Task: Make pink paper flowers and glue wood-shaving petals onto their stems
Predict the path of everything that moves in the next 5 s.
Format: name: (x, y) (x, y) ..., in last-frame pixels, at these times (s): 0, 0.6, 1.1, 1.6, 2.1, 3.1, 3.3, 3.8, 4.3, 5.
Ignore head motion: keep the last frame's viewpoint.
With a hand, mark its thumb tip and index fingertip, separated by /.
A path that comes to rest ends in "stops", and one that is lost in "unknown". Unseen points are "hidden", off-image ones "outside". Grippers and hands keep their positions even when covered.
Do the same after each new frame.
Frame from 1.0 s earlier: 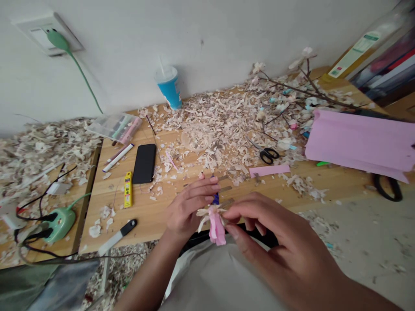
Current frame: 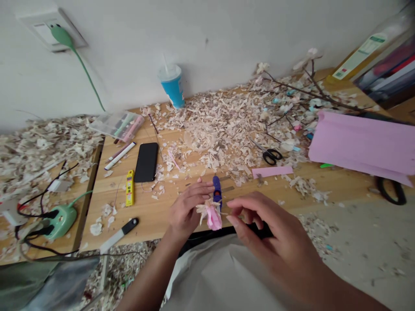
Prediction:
pink paper flower on a twig stem: (212, 215) (204, 207) (185, 168) (190, 169) (190, 168) stops
left hand: (206, 205)/(208, 200) (199, 199)/(200, 195) (180, 174)/(180, 167) (182, 174)/(184, 167) stops
right hand: (234, 218)/(230, 210) (234, 198)/(229, 193) (226, 127)/(209, 117) (198, 145)/(200, 140) (198, 145)/(199, 140) (201, 142)/(203, 137) (199, 147)/(200, 142) (198, 148)/(199, 142) (202, 147)/(203, 142) (199, 144)/(201, 141)

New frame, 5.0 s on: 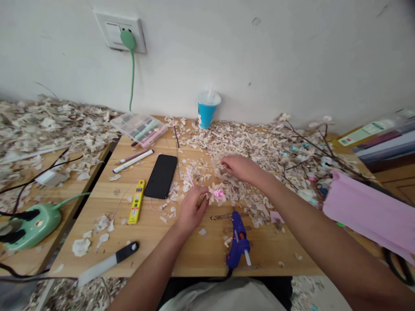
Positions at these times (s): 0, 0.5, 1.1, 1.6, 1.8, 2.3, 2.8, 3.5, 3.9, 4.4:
pink paper flower on a twig stem: (218, 194) (209, 193) (245, 203) (280, 220) (278, 221) (273, 223) (270, 220) (271, 219) (273, 218) (255, 206)
small wood-shaving petal: hidden (237, 193) (285, 226) (293, 232) (288, 234) (284, 234) (276, 228) (279, 220) (280, 221) hidden
left hand: (205, 197)/(209, 193) (199, 199)/(204, 194) (237, 216)/(238, 213) (253, 227)/(261, 222) (252, 228)/(261, 224) (245, 230)/(259, 223) (248, 231)/(263, 223) (248, 231)/(262, 223) (249, 231)/(262, 224) (250, 221)/(246, 219)
right hand: (223, 170)/(224, 167) (240, 193)/(236, 176) (294, 234)/(291, 232) (300, 235)/(306, 230) (296, 236)/(301, 231) (296, 235)/(294, 229) (285, 235)/(283, 230) (290, 231)/(288, 224) (291, 232)/(288, 222) (334, 256)/(329, 245)

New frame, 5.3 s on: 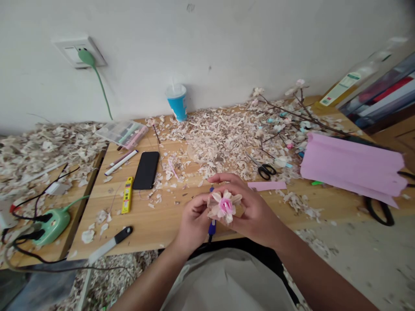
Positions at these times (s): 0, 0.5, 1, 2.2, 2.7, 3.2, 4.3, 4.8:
pink paper flower on a twig stem: (225, 206) (234, 217) (232, 219) (230, 194) (225, 186) (222, 181) (229, 190) (226, 191)
left hand: (223, 204)/(221, 207) (227, 212)/(224, 217) (226, 214)/(225, 217) (214, 219)/(218, 201) unknown
right hand: (215, 215)/(212, 196) (212, 231)/(212, 212) (210, 236)/(212, 220) unknown

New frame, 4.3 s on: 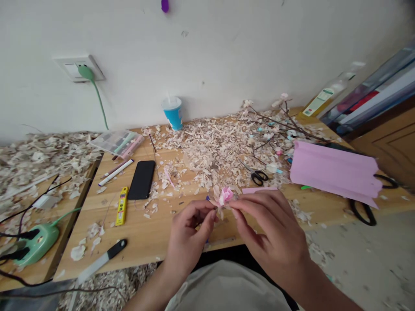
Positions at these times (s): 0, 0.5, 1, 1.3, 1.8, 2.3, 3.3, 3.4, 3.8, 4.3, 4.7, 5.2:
pink paper flower on a twig stem: (224, 197) (221, 198) (222, 199) (221, 199) (221, 199) (222, 199) (226, 205) (226, 205) (227, 207) (226, 207) (227, 207) (223, 200)
left hand: (216, 212)/(217, 208) (210, 215)/(213, 211) (210, 216)/(214, 212) (207, 214)/(211, 211) (208, 214)/(212, 210) (208, 213)/(212, 210) (209, 217)/(214, 213) (209, 218)/(214, 215) (210, 219)/(215, 214) (209, 219)/(215, 214) (211, 222)/(216, 213) (213, 213)/(214, 210)
right hand: (237, 211)/(231, 204) (230, 210)/(228, 208) (231, 209)/(229, 210) (239, 216)/(237, 203) (232, 218)/(225, 211) (233, 215)/(225, 211) (236, 224)/(225, 212) (237, 224)/(226, 211) (234, 226)/(227, 214) (235, 226)/(227, 212) (238, 225)/(228, 211) (244, 218)/(241, 208)

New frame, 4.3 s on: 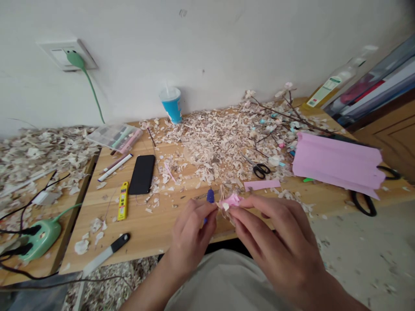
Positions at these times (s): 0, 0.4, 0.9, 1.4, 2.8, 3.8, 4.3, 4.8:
pink paper flower on a twig stem: (230, 201) (230, 202) (226, 195) (225, 195) (224, 192) (160, 162) (179, 178) (185, 179)
blue hot glue gun: (210, 199) (210, 199) (210, 199) (210, 199) (210, 199) (210, 199) (192, 207) (200, 227)
left hand: (212, 214)/(218, 209) (214, 217)/(219, 208) (216, 208)/(217, 205) (219, 207)/(217, 204) (217, 206)/(215, 203) (160, 172)/(159, 171) (170, 187)/(173, 184) (175, 190)/(178, 187)
right hand: (240, 221)/(231, 207) (242, 219)/(232, 206) (249, 212)/(246, 202) (239, 208)/(230, 200) (233, 205)/(227, 198) (235, 218)/(231, 220) (201, 219)/(203, 213) (219, 224)/(217, 216)

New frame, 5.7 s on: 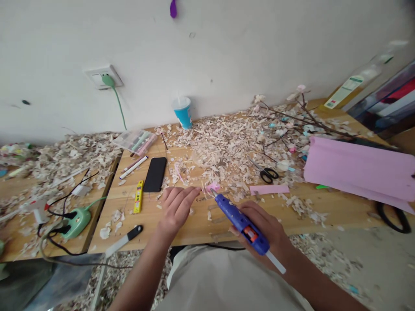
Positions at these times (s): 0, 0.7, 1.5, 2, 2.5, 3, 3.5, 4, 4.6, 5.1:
pink paper flower on a twig stem: (212, 187) (219, 187) (205, 186) (186, 160) (186, 164) (187, 160) stops
blue hot glue gun: (241, 224) (246, 220) (237, 214) (212, 199) stops
left hand: (192, 197)/(201, 190) (199, 195)/(209, 188) (190, 192)/(196, 188) (177, 166)/(178, 164) (179, 170)/(180, 166) (180, 168)/(181, 164) stops
right hand: (236, 225)/(235, 220) (238, 222)/(241, 222) (234, 220)/(231, 212) (219, 215)/(215, 192) (214, 158)/(210, 162) (204, 158)/(206, 161) (204, 155)/(203, 157) (208, 164)/(209, 164) (206, 166)/(209, 163) (207, 159)/(206, 159)

